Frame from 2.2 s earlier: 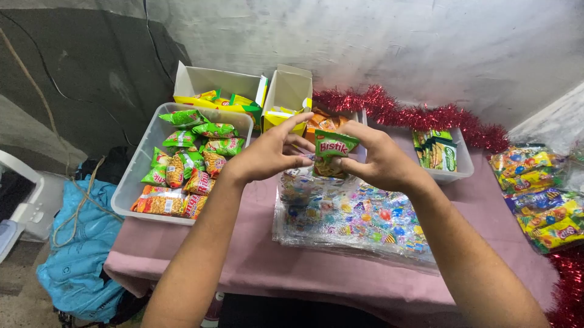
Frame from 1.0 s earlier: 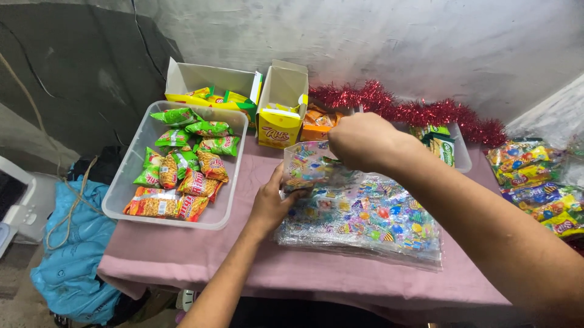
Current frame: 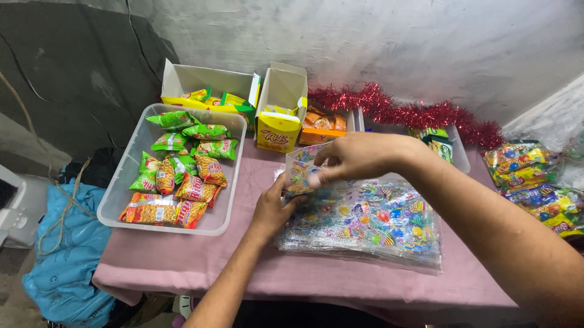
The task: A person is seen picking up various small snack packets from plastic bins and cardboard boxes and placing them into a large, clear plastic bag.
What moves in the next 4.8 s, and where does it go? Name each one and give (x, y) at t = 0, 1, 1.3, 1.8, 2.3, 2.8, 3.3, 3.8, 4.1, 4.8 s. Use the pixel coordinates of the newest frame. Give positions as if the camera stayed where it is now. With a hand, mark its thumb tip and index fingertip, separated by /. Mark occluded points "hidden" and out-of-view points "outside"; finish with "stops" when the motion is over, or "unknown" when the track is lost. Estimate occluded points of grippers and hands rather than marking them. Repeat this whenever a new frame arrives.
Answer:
clear balloon-print plastic bag: (317, 173) (323, 158) (327, 160) (320, 179) (313, 182) (305, 174) (308, 170) (314, 174) (321, 184) (330, 187)
yellow and green snack packet: (196, 96) (196, 96) (196, 96) (196, 96) (196, 96) (203, 93) (210, 91) (313, 98) (334, 137) (343, 154)
left hand: (306, 201)/(294, 169) (304, 189)/(294, 176) (318, 191)/(306, 175) (313, 205)/(306, 189) (272, 151)/(267, 123) (197, 87)/(207, 87) (209, 90)/(207, 81) (316, 99)/(319, 82) (340, 130)/(341, 117) (344, 154)/(345, 138)
right hand: (306, 175)/(319, 169) (349, 189)/(348, 183) (345, 186)/(348, 188) (364, 179)/(377, 145) (345, 167)/(341, 165) (336, 166)/(335, 158) (340, 158)/(337, 155) (345, 162)/(348, 156) (355, 166)/(354, 160) (353, 156)/(347, 144)

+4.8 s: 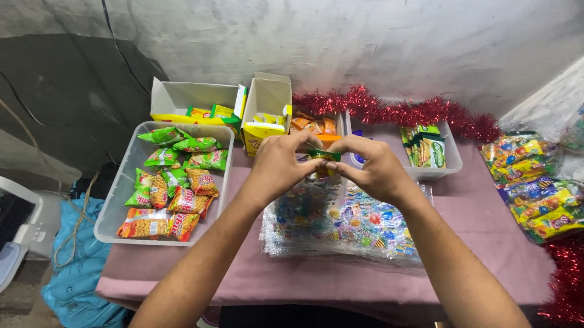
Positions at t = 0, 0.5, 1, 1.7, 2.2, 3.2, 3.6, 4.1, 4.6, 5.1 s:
clear balloon-print plastic bag: (310, 195) (304, 186) (312, 193) (313, 191) (316, 199) (314, 197) (315, 195) (317, 195) (318, 196) (325, 176)
yellow and green snack packet: (322, 161) (320, 166) (331, 172) (332, 173) hidden hidden hidden hidden hidden hidden
left hand: (322, 162)/(323, 146) (286, 199)/(271, 145) (306, 195)/(294, 181) (304, 206)/(294, 191) (305, 208)/(297, 194) (309, 205)/(298, 191) (311, 208)/(297, 197) (315, 211)/(306, 192) (317, 210)/(307, 195) (319, 199)/(307, 183)
right hand: (331, 164)/(325, 152) (333, 163)/(329, 165) (346, 173)/(342, 174) (345, 169)/(342, 167) (351, 182)/(350, 181) (340, 194)/(333, 192) (344, 194)/(332, 186) (344, 188)/(335, 184) (353, 193)/(345, 190) (342, 210)/(365, 164)

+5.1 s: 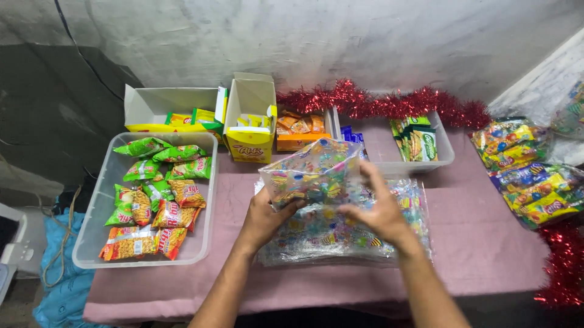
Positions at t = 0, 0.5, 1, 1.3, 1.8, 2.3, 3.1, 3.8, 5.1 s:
clear balloon-print plastic bag: (315, 179) (329, 197) (334, 203) (339, 206) (336, 205) (331, 199) (316, 194) (316, 189) (319, 194)
yellow and green snack packet: hidden (353, 218) (357, 225) (361, 224) (361, 224) (353, 217) (338, 209) (340, 206) (346, 209)
left hand: (310, 204)/(297, 187) (322, 229)/(314, 205) (327, 234)/(322, 220) (335, 238)/(327, 216) (333, 233)/(325, 217) (321, 228)/(316, 209) (313, 221)/(306, 212) (311, 213)/(306, 207) (309, 223)/(303, 205)
right hand: (334, 214)/(356, 163) (331, 229)/(342, 214) (342, 233)/(347, 219) (341, 233)/(352, 214) (344, 234)/(351, 213) (333, 224)/(346, 202) (322, 216)/(327, 203) (325, 216)/(327, 213) (337, 219)/(337, 201)

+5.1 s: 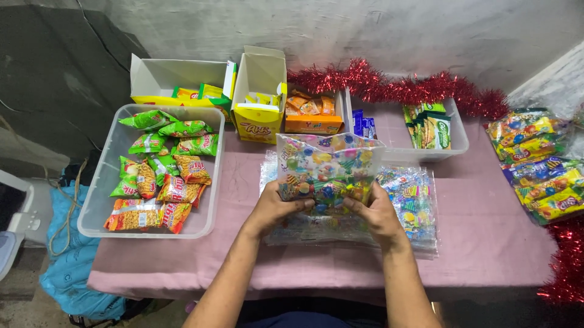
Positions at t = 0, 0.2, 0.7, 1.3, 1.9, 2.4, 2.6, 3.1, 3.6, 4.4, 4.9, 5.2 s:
clear balloon-print plastic bag: (328, 175) (327, 177) (327, 181) (336, 177) (331, 180) (325, 189) (322, 188) (330, 182) (318, 179) (316, 171) (317, 173) (318, 175)
long yellow wafer bar: (263, 98) (263, 98) (263, 98) (263, 98) (263, 98) (263, 98) (263, 98) (263, 98) hidden hidden (279, 81) (275, 54)
left hand: (317, 204)/(311, 186) (312, 193)/(308, 190) (316, 194)/(309, 196) (315, 204)/(311, 187) (317, 201)/(312, 189) (315, 200)/(306, 191) (314, 199)/(307, 188) (312, 205)/(307, 182) (269, 95)/(278, 102) (270, 103)/(269, 100) (272, 93)/(272, 76) (272, 61)/(266, 32)
right hand: (344, 201)/(346, 183) (339, 200)/(343, 181) (340, 201)/(343, 183) (359, 191)/(360, 186) (353, 185)/(360, 174) (355, 181)/(354, 172) (350, 186)/(343, 180) (364, 169)/(359, 159) (357, 162)/(354, 161) (351, 160)/(347, 158) stops

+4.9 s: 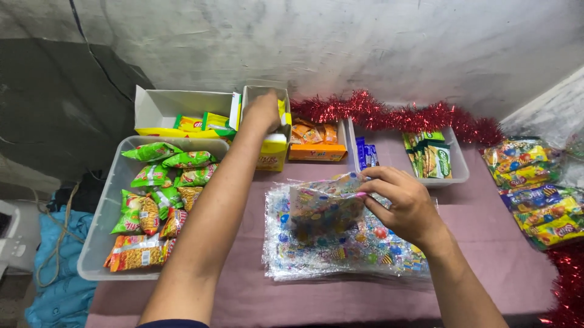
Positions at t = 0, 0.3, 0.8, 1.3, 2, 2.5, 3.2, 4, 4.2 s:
clear balloon-print plastic bag: (326, 210) (326, 212) (329, 212) (334, 221) (332, 205) (332, 202) (331, 207) (334, 208) (336, 206)
long yellow wafer bar: (281, 109) (281, 91) (333, 161) (349, 182) (345, 200) (339, 207) hidden hidden hidden
left hand: (275, 122)/(274, 105) (278, 97)/(272, 68) (329, 165)/(329, 119) (342, 174)/(358, 129) (316, 218)/(310, 195) (314, 215)/(308, 198) (313, 218)/(309, 200) (315, 215)/(309, 206) (329, 226)/(315, 209)
right hand: (360, 195)/(357, 192) (359, 198)/(358, 195) (361, 187)/(352, 183) (340, 170)/(338, 141) (345, 183)/(346, 178) (339, 191)/(340, 189) (333, 196)/(334, 198) (355, 207)/(357, 208) (363, 204)/(360, 205)

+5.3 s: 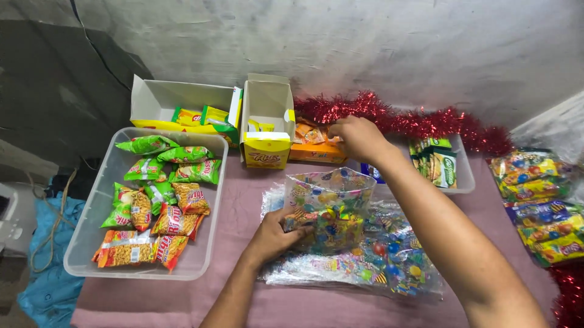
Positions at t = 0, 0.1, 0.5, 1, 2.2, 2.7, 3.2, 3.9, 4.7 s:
small orange candy packet: (333, 137) (329, 136) (326, 134) (340, 133) (331, 197) hidden hidden hidden hidden
left hand: (310, 230)/(308, 216) (308, 230)/(306, 215) (307, 229)/(305, 211) (315, 229)/(312, 211) (314, 219)/(312, 203) (309, 212)/(311, 204) stops
right hand: (338, 145)/(333, 139) (331, 141)/(328, 136) (328, 142)/(327, 139) (343, 128)/(337, 116) (337, 192)/(331, 187) (325, 190)/(318, 194) (318, 196)/(320, 204) (318, 216)/(323, 219) (320, 226)/(299, 206)

